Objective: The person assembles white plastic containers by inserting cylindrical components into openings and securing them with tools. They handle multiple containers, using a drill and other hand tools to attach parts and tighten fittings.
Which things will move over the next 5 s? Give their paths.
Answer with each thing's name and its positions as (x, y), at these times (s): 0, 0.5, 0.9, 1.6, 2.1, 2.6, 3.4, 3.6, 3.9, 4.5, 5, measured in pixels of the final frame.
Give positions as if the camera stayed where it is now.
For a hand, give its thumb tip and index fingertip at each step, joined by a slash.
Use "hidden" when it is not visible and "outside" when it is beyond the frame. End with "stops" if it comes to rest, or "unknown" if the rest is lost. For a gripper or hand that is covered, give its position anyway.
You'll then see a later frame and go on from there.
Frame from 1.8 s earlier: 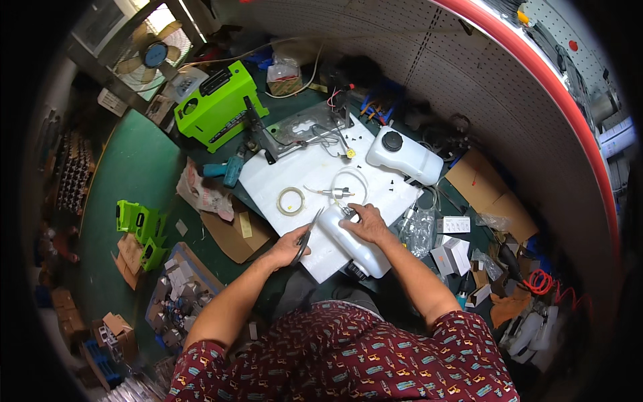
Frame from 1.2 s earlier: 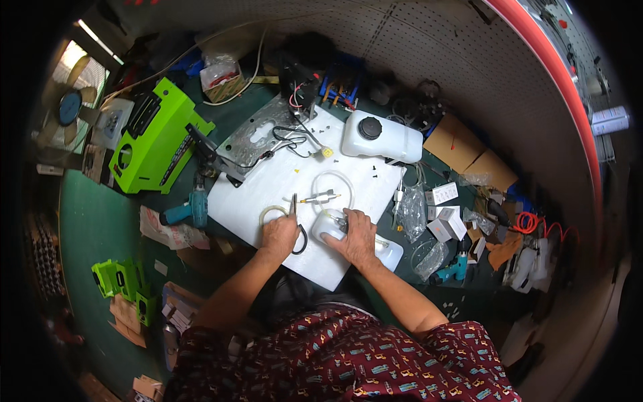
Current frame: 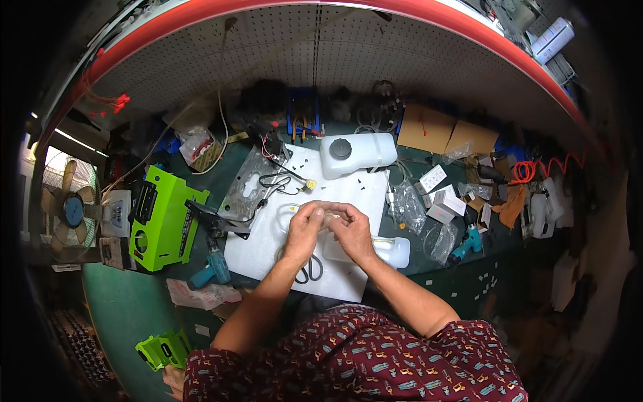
black-handled scissors: (306, 263) (306, 263) (304, 259) (301, 254) (318, 271) (323, 260) (277, 254) (264, 251) stops
clear plastic tube: (284, 208) (308, 199) (313, 197) (311, 209) (301, 227) (299, 237) (336, 211) (368, 200) (359, 211) (378, 208) (393, 211)
small white carton with orange logo: (449, 202) (449, 202) (449, 202) (449, 202) (449, 202) (449, 202) (449, 202) (449, 202) (449, 202) (452, 196) (426, 246)
small white carton with orange logo: (440, 213) (440, 213) (440, 213) (440, 213) (440, 213) (440, 213) (440, 213) (440, 213) (440, 213) (440, 213) (434, 199)
left hand: (320, 211)/(330, 206) (308, 268)/(298, 263) (307, 266)/(291, 261) (314, 269)/(306, 273) (323, 290)/(318, 262) (322, 283)/(321, 256) (283, 267)/(274, 258) (265, 266)/(254, 256) (330, 250)/(330, 238) (395, 231)/(393, 238) (403, 232)/(401, 241)
right hand: (326, 220)/(327, 209) (343, 211)/(340, 207) (350, 210)/(346, 209) (348, 220)/(343, 217) (341, 228)/(337, 226) (335, 235)/(332, 235) (371, 215)/(367, 215) (403, 213)/(399, 212) (385, 231)/(381, 229) (427, 210)/(441, 188) (435, 204)/(432, 190)

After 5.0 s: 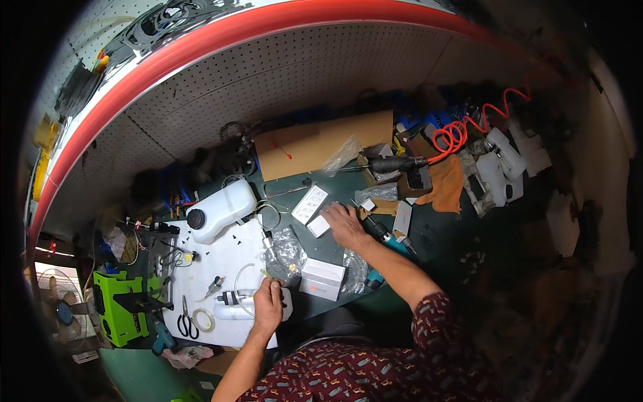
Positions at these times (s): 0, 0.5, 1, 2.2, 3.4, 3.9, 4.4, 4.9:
clear plastic tube: (242, 269) (244, 261) (237, 247) (251, 233) (260, 262) (263, 270) (257, 262) (259, 263)
small white carton with orange logo: (321, 224) (312, 244) (304, 255) (340, 183) (313, 164) stops
clear bubble wrap bag: hidden hidden (284, 251) (301, 236) (300, 233) (311, 230) (313, 222) (371, 145)
silver cylindrical pump with brass nozzle: hidden hidden hidden hidden (296, 228) (307, 229) (308, 232) (326, 235)
left hand: (275, 281)/(281, 288) (297, 262)/(285, 250) (303, 261)/(281, 237) (279, 230)/(281, 233) (296, 248)/(288, 238) (315, 259)/(308, 245) (314, 254)/(315, 246) (313, 254)/(314, 261)
right hand: (332, 227)/(322, 213) (320, 242)/(309, 239) (314, 251)/(300, 245) (351, 187)/(349, 178) (301, 227)/(301, 226) (308, 210)/(307, 216) (322, 183)/(308, 200) (384, 139)/(380, 139)

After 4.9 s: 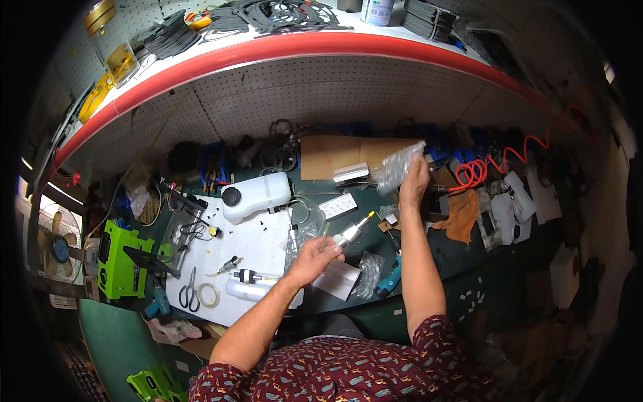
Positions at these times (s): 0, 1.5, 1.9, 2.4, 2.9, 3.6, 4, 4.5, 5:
clear plastic tube: (284, 247) (276, 252) (274, 250) (274, 253) (278, 252) (245, 278) (243, 280) (174, 263) (174, 252)
clear bubble wrap bag: (398, 167) (382, 169) stops
silver cylindrical pump with brass nozzle: (351, 233) (342, 226) (343, 228) (340, 230) (336, 234) (234, 264) (215, 284) (217, 286) (216, 253)
left hand: (336, 248)/(335, 255) (322, 243)/(332, 246) (324, 242)/(335, 246) (323, 243)/(333, 248) (323, 247)/(333, 254) (242, 274)/(240, 257) (223, 290)/(217, 280) (224, 295)/(221, 278) (217, 263)/(213, 250)
right hand: (412, 161)/(408, 161) (362, 194)/(354, 200) (363, 192)/(353, 198) (368, 188)/(356, 197) (359, 191)/(348, 201) (244, 246)/(239, 246) (271, 271)/(273, 266) (233, 285)/(242, 282) (295, 260)/(300, 246)

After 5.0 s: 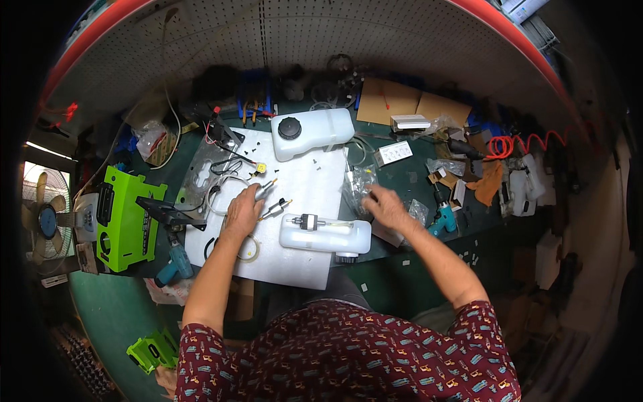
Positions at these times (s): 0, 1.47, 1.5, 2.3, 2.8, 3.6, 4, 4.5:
white plastic tank with black pump mount: (325, 235) (326, 238) (327, 238) (329, 241) (326, 238) (330, 241) (330, 243) (326, 249)
silver cylindrical pump: (307, 222) (301, 230) (302, 230) (300, 232) (300, 230) (302, 231) (300, 232) (304, 248)
left hand: (260, 204)/(255, 188) (296, 237)/(290, 230) (296, 238)/(290, 231) (296, 242)/(288, 238) (296, 240)/(287, 231) (299, 238)/(292, 232) (296, 239)/(288, 233) (296, 257)/(293, 248)
right hand: (363, 202)/(365, 187) (309, 240)/(318, 222) (305, 241)/(317, 221) (304, 239)/(310, 223) (300, 229)/(311, 221) (305, 242)/(315, 220) (303, 240)/(309, 221) (304, 253)/(316, 242)

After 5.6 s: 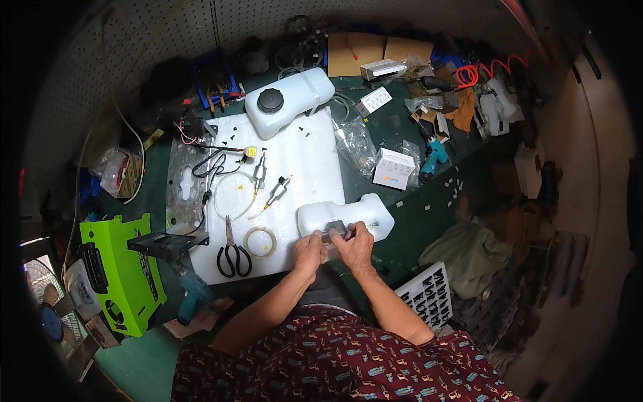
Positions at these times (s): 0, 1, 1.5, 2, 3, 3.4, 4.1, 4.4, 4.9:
white plastic tank with black pump mount: (345, 221) (343, 202) (344, 204) (341, 204) (339, 201) (334, 203) (339, 201) stops
silver cylindrical pump: (331, 232) (310, 211) (304, 215) (302, 214) (300, 206) (293, 213) (302, 213) (310, 214) (323, 211)
left hand: (318, 231)/(325, 244) (308, 219)/(299, 214) (306, 223)/(291, 221) (303, 221)/(286, 221) (298, 220)/(284, 219) (297, 222)/(282, 218) (303, 221)/(296, 213) (312, 222)/(306, 215) (322, 219)/(317, 218)
right hand: (332, 232)/(348, 232) (318, 199)/(321, 197) (314, 219)/(319, 193) (312, 217)/(311, 191) (306, 205)/(313, 203) (304, 207)/(306, 199) (312, 219)/(325, 202) (318, 220)/(330, 202) (328, 216)/(339, 198)

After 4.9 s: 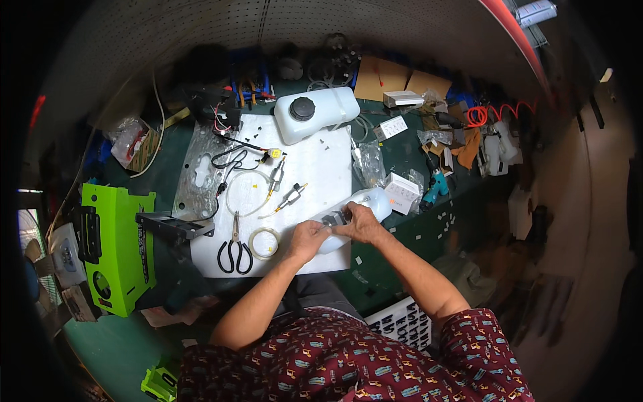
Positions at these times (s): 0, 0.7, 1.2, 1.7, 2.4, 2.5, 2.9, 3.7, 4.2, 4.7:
silver cylindrical pump: (330, 223) (333, 233) (335, 224) (325, 230) (324, 228) (322, 229) (326, 232) (320, 232) (264, 264) (316, 185)
left hand: (327, 231)/(321, 229) (340, 238)/(328, 235) (333, 236)/(322, 231) (322, 238)/(312, 235) (323, 238)/(312, 238) (324, 239)/(312, 239) (326, 242)/(311, 240) (317, 243)/(305, 245) (266, 277)/(251, 279) (312, 197)/(299, 199)
right hand: (334, 228)/(346, 214) (337, 223)/(354, 221) (337, 228)/(349, 218) (333, 236)/(342, 221) (326, 228)/(340, 220) (327, 227)/(340, 222) (332, 235)/(341, 221) (326, 229)/(337, 220) (339, 231)/(346, 220) (405, 218)/(406, 213)

